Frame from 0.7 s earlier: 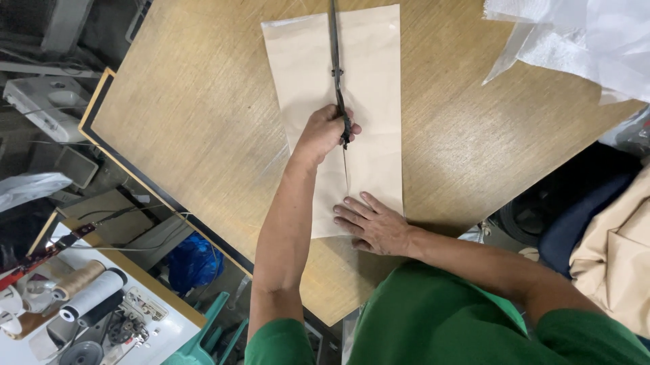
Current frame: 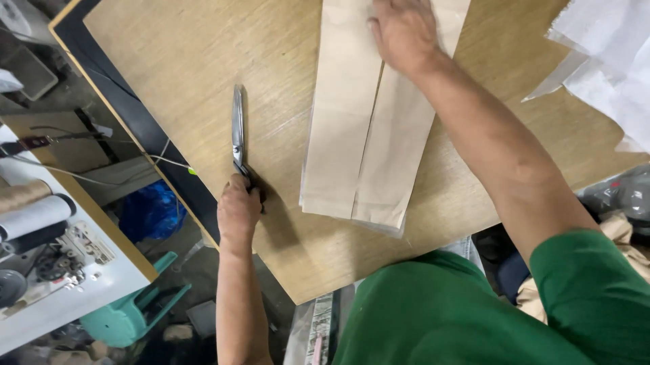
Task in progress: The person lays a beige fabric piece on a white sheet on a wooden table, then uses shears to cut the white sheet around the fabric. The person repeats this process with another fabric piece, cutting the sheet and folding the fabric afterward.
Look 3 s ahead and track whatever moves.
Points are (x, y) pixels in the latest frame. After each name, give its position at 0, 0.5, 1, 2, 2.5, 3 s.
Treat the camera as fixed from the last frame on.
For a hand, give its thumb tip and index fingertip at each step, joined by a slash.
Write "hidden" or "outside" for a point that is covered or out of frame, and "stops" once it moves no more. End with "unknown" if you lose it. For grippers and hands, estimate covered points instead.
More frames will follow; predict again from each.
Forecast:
beige fabric strip with white backing: (342, 106) (340, 98) (406, 94) (405, 91) (404, 106) (400, 124)
beige fabric strip with white backing: (403, 122) (402, 111) (397, 86) (385, 28) hidden hidden
left hand: (252, 192)/(246, 189) (315, 174)/(306, 177) (394, 202)/(393, 193) (398, 205)/(394, 197) (414, 211)/(396, 196) (399, 183)/(389, 163)
right hand: (372, 21)/outside outside/(380, 13) (435, 7)/(416, 12) outside (410, 18)/outside unknown

